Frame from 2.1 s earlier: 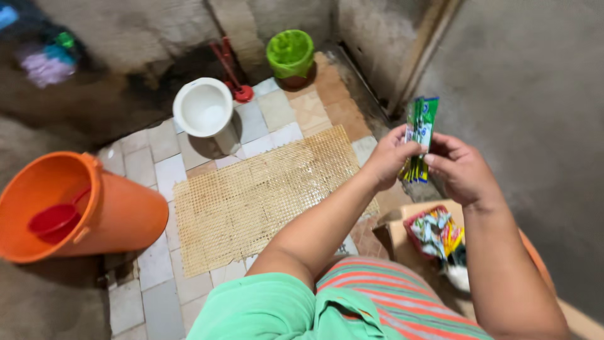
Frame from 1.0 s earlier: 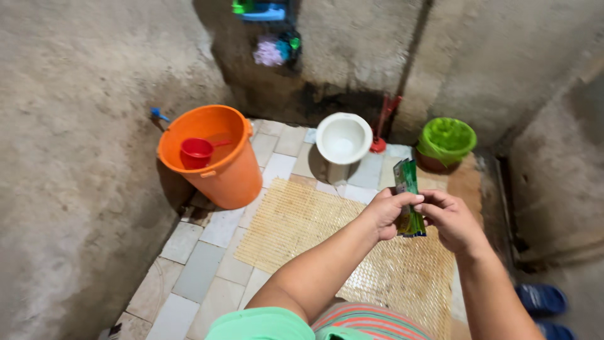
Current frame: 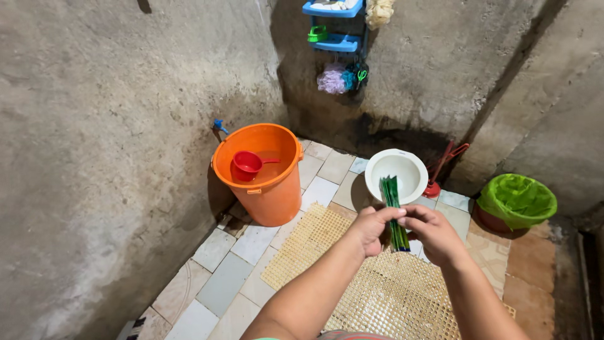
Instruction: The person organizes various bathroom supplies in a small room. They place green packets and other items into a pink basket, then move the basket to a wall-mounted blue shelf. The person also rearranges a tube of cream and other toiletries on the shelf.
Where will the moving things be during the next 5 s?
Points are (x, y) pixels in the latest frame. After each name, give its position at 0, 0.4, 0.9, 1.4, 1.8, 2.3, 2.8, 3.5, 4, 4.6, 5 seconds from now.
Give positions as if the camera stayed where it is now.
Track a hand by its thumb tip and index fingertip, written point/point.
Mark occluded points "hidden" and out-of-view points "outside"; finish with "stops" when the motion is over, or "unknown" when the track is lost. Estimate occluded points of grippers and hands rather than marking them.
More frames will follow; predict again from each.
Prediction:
stack of green packets: (394, 213) (435, 227) (513, 273) (532, 309) (553, 333) outside outside outside outside outside outside
left hand: (400, 210)/(403, 209) (444, 223)/(444, 222) (520, 271)/(524, 274) (544, 313)/(545, 312) outside/(572, 336) outside outside outside outside outside outside
right hand: (403, 219)/(396, 211) (444, 234)/(438, 226) (531, 285)/(518, 272) (545, 314)/(535, 307) (566, 338)/(553, 327) outside outside outside outside outside outside

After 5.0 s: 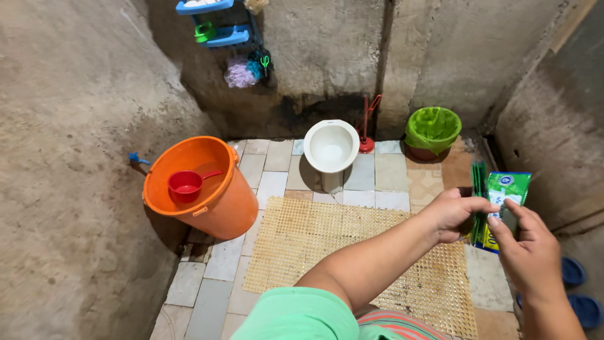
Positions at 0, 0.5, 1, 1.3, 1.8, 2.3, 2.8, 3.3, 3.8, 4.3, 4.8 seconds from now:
stack of green packets: (478, 203) (477, 200) (535, 229) (559, 244) (560, 287) (587, 322) (599, 335) outside outside outside outside
green and white packet: (503, 211) (511, 205) (571, 240) (595, 251) (602, 301) outside outside outside outside outside outside
left hand: (493, 206)/(498, 201) (494, 205)/(498, 199) (550, 243)/(552, 234) (571, 262)/(575, 249) (569, 301)/(575, 296) (600, 338)/(603, 331) outside outside outside outside outside
right hand: (493, 221)/(504, 202) (500, 220)/(515, 202) (547, 256)/(569, 240) (568, 271)/(586, 260) (565, 307)/(587, 303) outside outside outside outside outside outside

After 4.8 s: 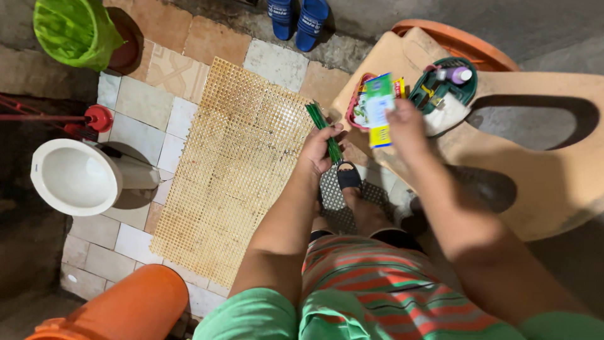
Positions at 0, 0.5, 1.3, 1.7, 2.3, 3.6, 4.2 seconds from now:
stack of green packets: (325, 133) (341, 118) (330, 121) (328, 121) (327, 120) (336, 123) (335, 129)
green and white packet: (379, 110) (378, 101) (377, 100) (376, 96) (375, 91) hidden hidden
green and white packet: hidden hidden hidden hidden hidden (350, 119) (379, 103)
left hand: (338, 128)/(333, 119) (353, 117)/(350, 108) (342, 119)/(338, 109) (340, 120)/(337, 109) (339, 120)/(335, 109) (349, 119)/(350, 114) (347, 123)/(346, 121)
right hand: (385, 111)/(384, 103) (381, 103)/(389, 96) (383, 108)/(381, 98) (373, 108)/(374, 103) (375, 101)/(378, 87) (351, 122)/(347, 112) (382, 106)/(383, 105)

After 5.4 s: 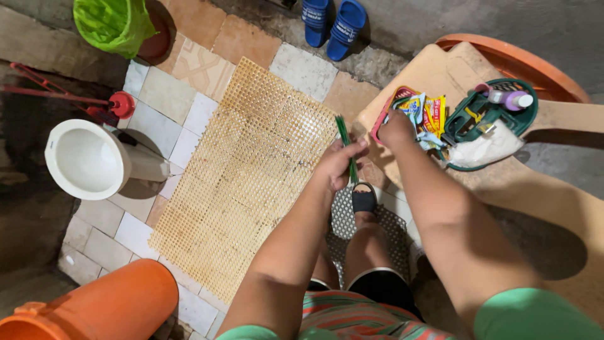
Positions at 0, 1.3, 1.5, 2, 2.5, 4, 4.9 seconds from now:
stack of green packets: (347, 148) (351, 143) (356, 143) (360, 141) (355, 145) (354, 134) (358, 135)
green and white packet: hidden hidden hidden hidden (373, 141) (398, 114) (399, 107)
left hand: (364, 143)/(360, 137) (361, 137)/(364, 135) (367, 136)/(367, 136) (368, 132)/(370, 133) (368, 138)/(371, 132) (370, 130)/(365, 125) (373, 130)/(370, 126)
right hand: (384, 123)/(387, 113) (356, 158)/(353, 136) (357, 159)/(354, 140) (363, 156)/(360, 137) (371, 141)/(368, 134) (397, 116)/(404, 116) (390, 122)/(399, 116)

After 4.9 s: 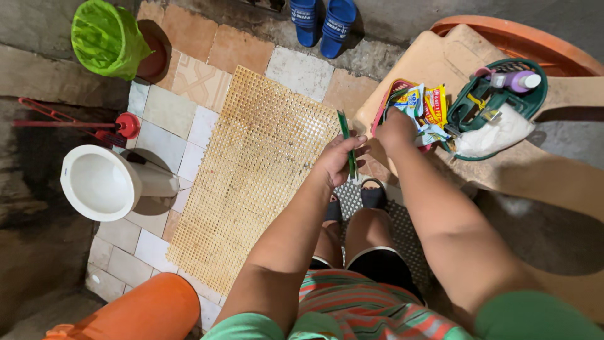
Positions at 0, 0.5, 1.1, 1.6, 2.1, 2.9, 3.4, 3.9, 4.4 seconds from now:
stack of green packets: (347, 144) (348, 143) (359, 138) (357, 139) (351, 133) (354, 134) (355, 132) (356, 132) (362, 130)
green and white packet: hidden hidden hidden (367, 136) (391, 127) (394, 114) (390, 113) (394, 106) hidden
left hand: (362, 138)/(360, 133) (363, 137)/(362, 133) (374, 145)/(366, 129) (370, 144)/(366, 125) (367, 147)/(356, 126) (368, 150)/(362, 129) (368, 149)/(363, 128) (369, 148)/(363, 126) (377, 151)/(369, 124)
right hand: (381, 127)/(390, 120) (381, 134)/(385, 130) (369, 129)/(366, 124) (367, 129)/(363, 123) (398, 121)/(402, 116) (392, 126)/(401, 114) (387, 126)/(389, 127) (390, 123)/(394, 118) (373, 123)/(367, 121)

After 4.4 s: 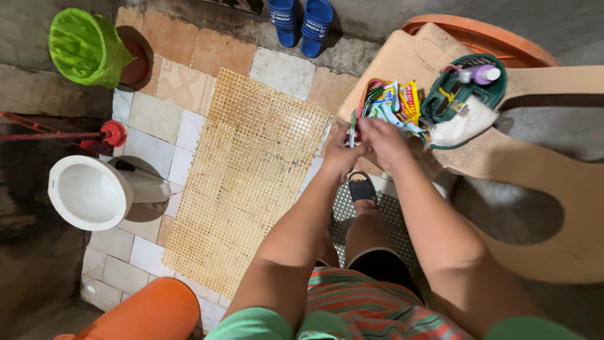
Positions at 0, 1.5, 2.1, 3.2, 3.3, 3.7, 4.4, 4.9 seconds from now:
stack of green packets: (353, 130) (377, 121) (384, 115) (380, 103) (381, 103) hidden hidden hidden
pink plastic basket: (390, 109) (390, 109) (390, 109) (414, 91) (414, 94) (402, 110) (381, 125) (303, 257)
left hand: (369, 150)/(360, 124) (366, 151)/(359, 132) (373, 137)/(376, 114) (373, 121)/(369, 111) (373, 119)/(368, 109) (368, 135)/(368, 132) (354, 147)/(349, 122) (314, 181)/(314, 142)
right hand: (363, 123)/(358, 122) (382, 100)/(388, 103) (381, 105)/(388, 98) (386, 97)/(385, 97) (386, 98)/(386, 100) (369, 110)/(368, 109) (405, 122)/(408, 113) (403, 125)/(400, 117)

